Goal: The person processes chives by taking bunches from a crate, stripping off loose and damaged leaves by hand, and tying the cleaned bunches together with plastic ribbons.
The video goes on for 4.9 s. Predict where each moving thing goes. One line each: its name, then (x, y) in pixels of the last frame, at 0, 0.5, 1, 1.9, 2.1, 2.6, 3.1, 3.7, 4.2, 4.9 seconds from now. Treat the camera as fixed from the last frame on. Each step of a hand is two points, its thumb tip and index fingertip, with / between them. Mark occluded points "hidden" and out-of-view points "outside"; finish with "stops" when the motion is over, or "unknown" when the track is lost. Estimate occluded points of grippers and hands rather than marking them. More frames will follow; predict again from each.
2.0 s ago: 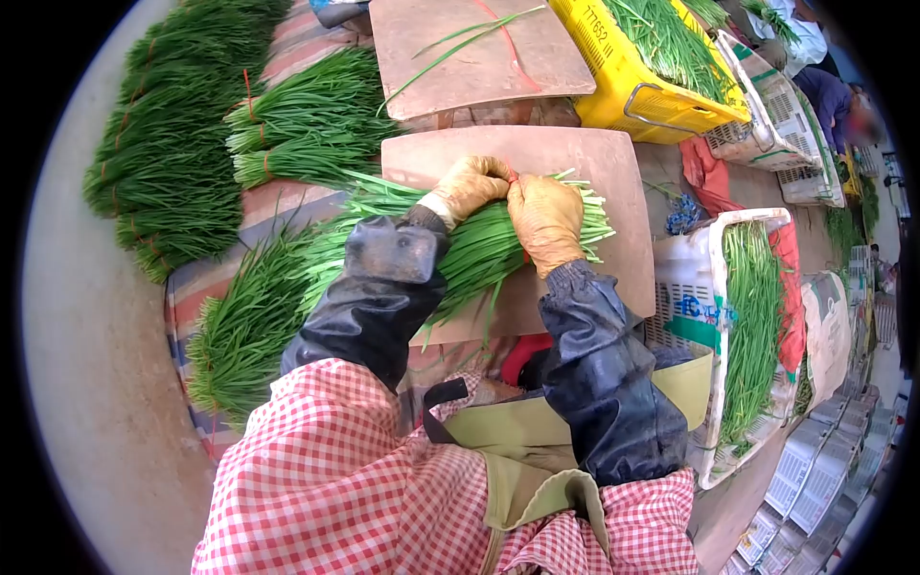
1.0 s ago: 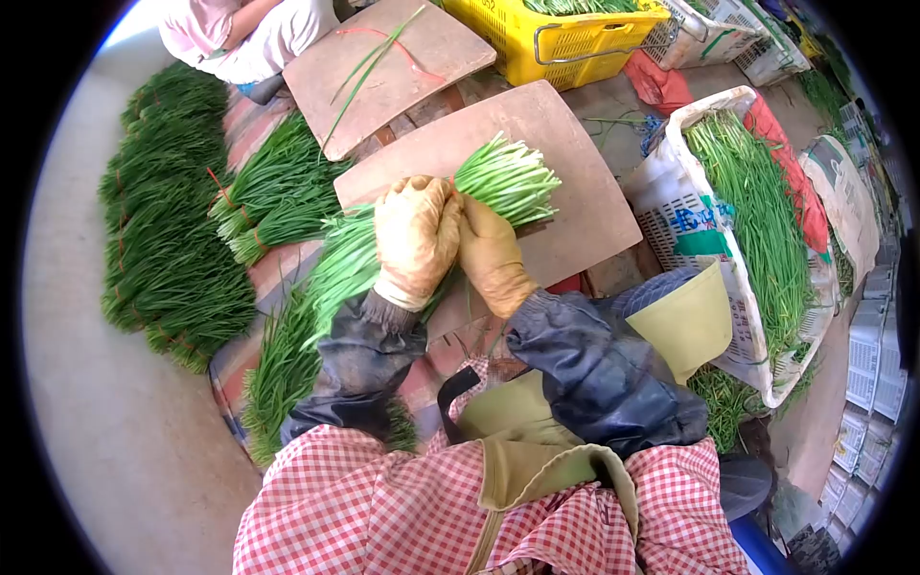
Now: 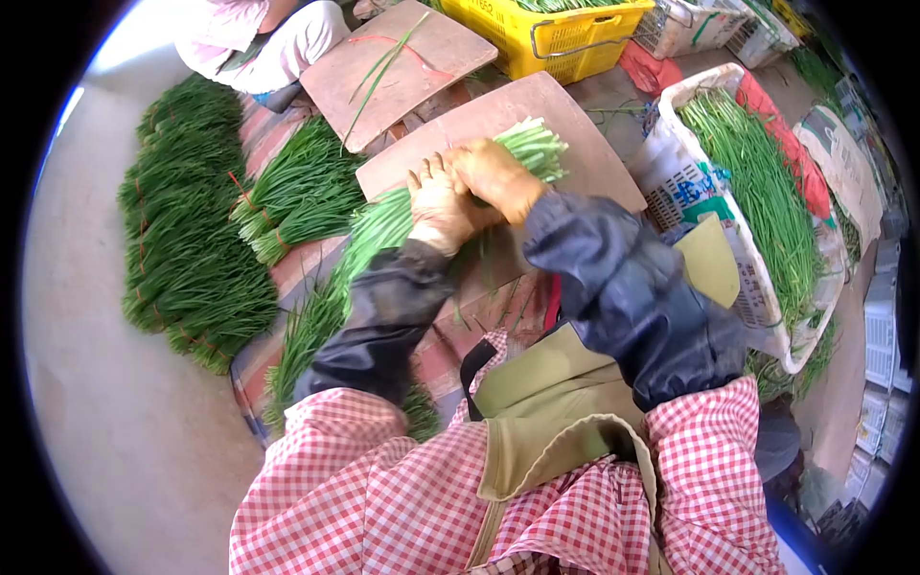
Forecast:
bunch of green chives: (424, 208) (431, 210) (473, 208) (593, 78) (551, 141) (524, 124) (528, 112) (540, 166) (562, 183) (540, 182)
red plastic ribbon: (497, 176) (484, 147) (502, 152) (526, 160) (510, 166) (491, 178) (487, 166) (473, 208) (483, 234) (494, 267)
left hand: (499, 215)/(463, 157) (466, 215)/(433, 158) (511, 213)/(503, 185) (500, 77)/(506, 96) (493, 137)/(480, 138) (489, 174)/(444, 160) (479, 186)/(446, 144) (479, 220)/(448, 167) (480, 224)/(453, 203) (487, 244)/(460, 192)
right hand: (452, 176)/(444, 175) (475, 162)/(461, 172) (519, 145)/(530, 139) (572, 150)/(557, 149) (534, 187)/(525, 185) (530, 187)/(521, 184) (511, 167)/(509, 179) (470, 233)/(470, 244) (436, 221)/(433, 204) (560, 146)/(569, 133)

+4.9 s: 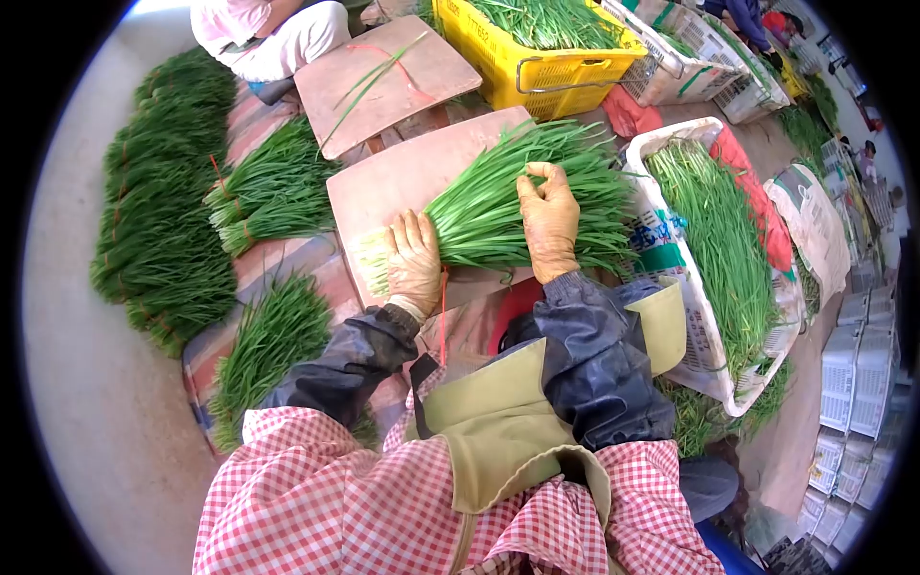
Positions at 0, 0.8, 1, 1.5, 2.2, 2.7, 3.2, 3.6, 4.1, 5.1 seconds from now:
bunch of green chives: (496, 213) (492, 214) (498, 213) (501, 210) (501, 211) (521, 206) (518, 209) (517, 209) (521, 215) (509, 207)
red plastic ribbon: (443, 287) (443, 290) (444, 290) (444, 295) (462, 307) (438, 284) (442, 300) (443, 306) (424, 226) hidden
left hand: (439, 265)/(420, 213) (440, 266)/(421, 213) (439, 264)/(422, 213) (442, 274)/(434, 212) (440, 270)/(444, 208) (501, 183)/(477, 174) (500, 184)/(480, 178) (501, 185)/(481, 177) (503, 189)/(484, 182) (453, 275)/(438, 203)
right hand: (519, 181)/(530, 170) (492, 195)/(496, 192) (567, 181)/(565, 187) (555, 202)/(551, 212) (570, 193)/(567, 184) (549, 249)/(542, 226) (566, 168)/(564, 167) (544, 155)/(540, 160) (588, 161)/(586, 163) (571, 248)/(575, 254)

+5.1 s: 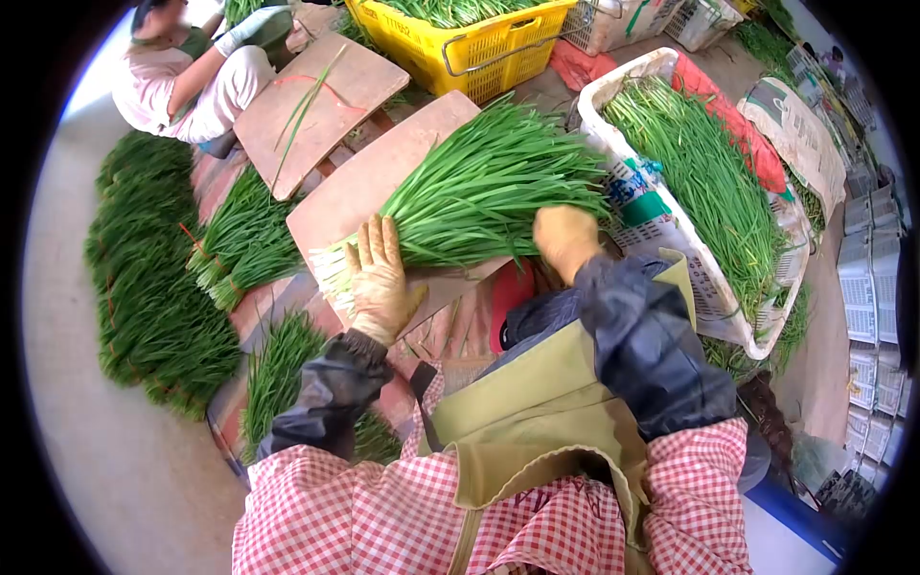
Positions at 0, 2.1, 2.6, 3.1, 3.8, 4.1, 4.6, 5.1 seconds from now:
bunch of green chives: (460, 201) (309, 379) hidden hidden hidden hidden hidden hidden
red plastic ribbon: hidden hidden hidden hidden (642, 452) (627, 466) (639, 482) (622, 458)
left hand: (422, 286)/(385, 219) (310, 412)/(303, 397) (642, 292)/(622, 261) (661, 326)/(660, 301) (480, 115)/(471, 98) (510, 127)/(500, 112) (543, 157)/(535, 144) (536, 180)/(532, 171)
right hand: (540, 225)/(547, 230) (691, 365)/(691, 361) (610, 370)/(609, 360) (760, 447)/(763, 440) (691, 472)/(695, 469) (615, 481)/(614, 482) (635, 496)/(630, 498) (629, 509)/(632, 506)

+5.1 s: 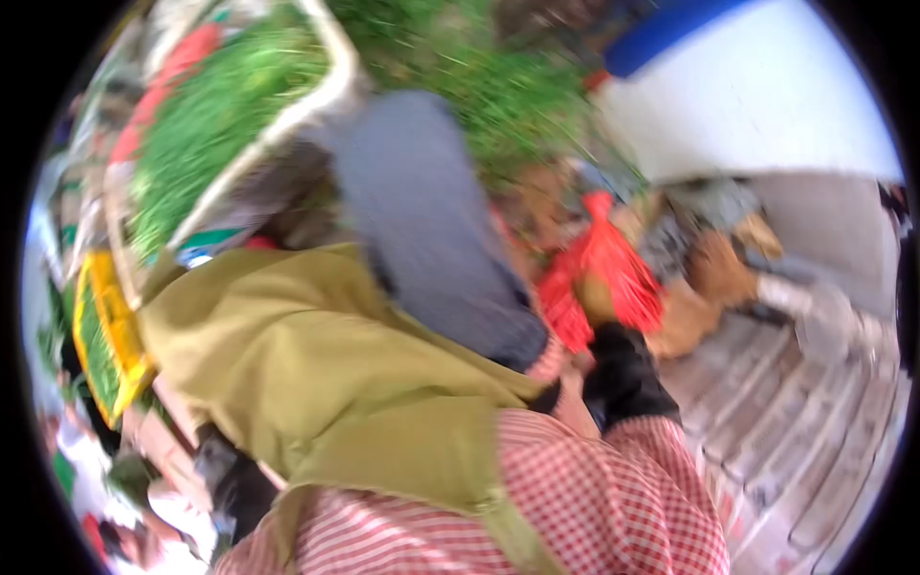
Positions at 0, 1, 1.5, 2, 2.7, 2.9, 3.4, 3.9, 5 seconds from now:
red plastic ribbon: (440, 310) (207, 472) (265, 430) hidden hidden hidden hidden hidden hidden
red plastic ribbon: hidden (333, 249) (338, 321) (338, 321) (338, 321) (338, 321) hidden hidden hidden
bunch of green chives: hidden hidden hidden (193, 163) (252, 133) (260, 130) (257, 129) (228, 130) (168, 117)
left hand: (178, 371)/(179, 360) (150, 454)/(152, 429) (189, 434)/(197, 425) (163, 195)/(152, 167) (261, 149)/(260, 125) (265, 145)/(270, 124) (263, 142)/(265, 131) (242, 140)/(246, 113) (201, 115)/(170, 86)
right hand: (581, 259)/(582, 252) (212, 455)/(228, 448) (221, 225)/(240, 232) (292, 23)/(299, 30) (336, 62)/(355, 72) (393, 136)/(406, 135) (350, 182)/(351, 178) (644, 122)/(653, 120) (200, 27)/(183, 48)

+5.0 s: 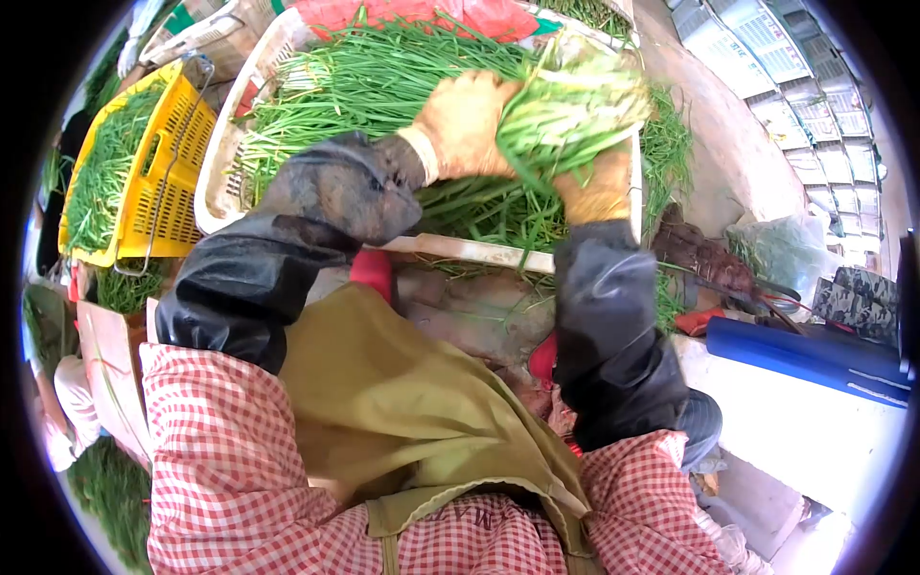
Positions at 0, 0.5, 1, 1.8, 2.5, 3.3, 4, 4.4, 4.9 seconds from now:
bunch of green chives: (517, 132) (549, 260) (543, 284) (673, 424) (560, 329) (520, 325) (683, 409) (709, 428) (666, 427)
left hand: (528, 169)/(521, 78) outside (451, 91)/(497, 69) (733, 309)/(725, 291) (592, 153)/(608, 137) (497, 192)/(529, 174) (704, 304)/(689, 271) (740, 326)/(730, 309) (674, 362)/(675, 359)

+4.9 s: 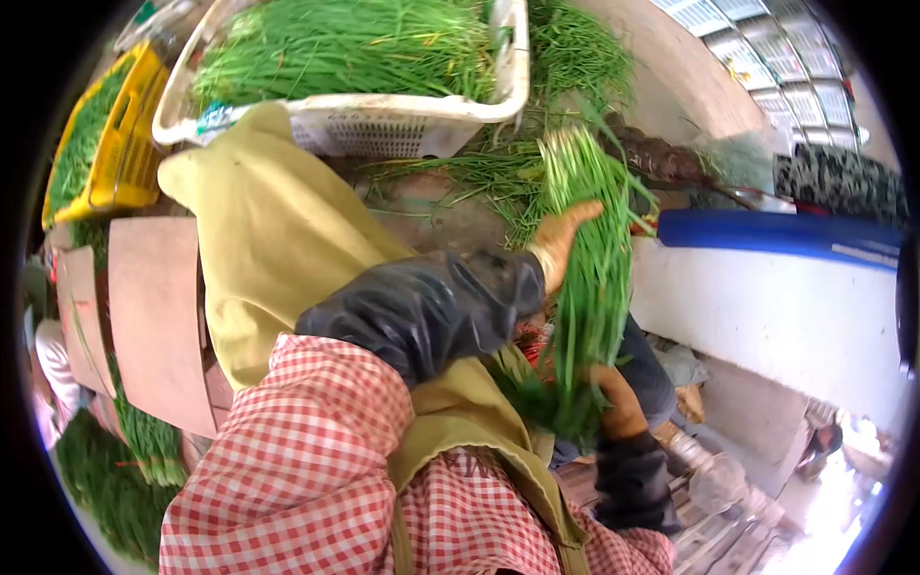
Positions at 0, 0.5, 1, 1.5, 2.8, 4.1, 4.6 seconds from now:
bunch of green chives: (592, 273) (553, 249) (513, 197) (507, 181) (355, 246) (212, 272) (226, 270)
left hand: (593, 206)/(601, 213) (571, 236)/(594, 283) (552, 182)/(589, 195) (545, 171)/(575, 189) (241, 334)/(243, 333) (129, 330)/(123, 306) (135, 325)/(128, 305)
right hand: (591, 380)/(571, 366) (590, 266)/(590, 286) (558, 214)/(567, 197) (554, 218)/(566, 199) (497, 198)/(484, 182) (362, 274)/(359, 266) (304, 131)/(333, 112)

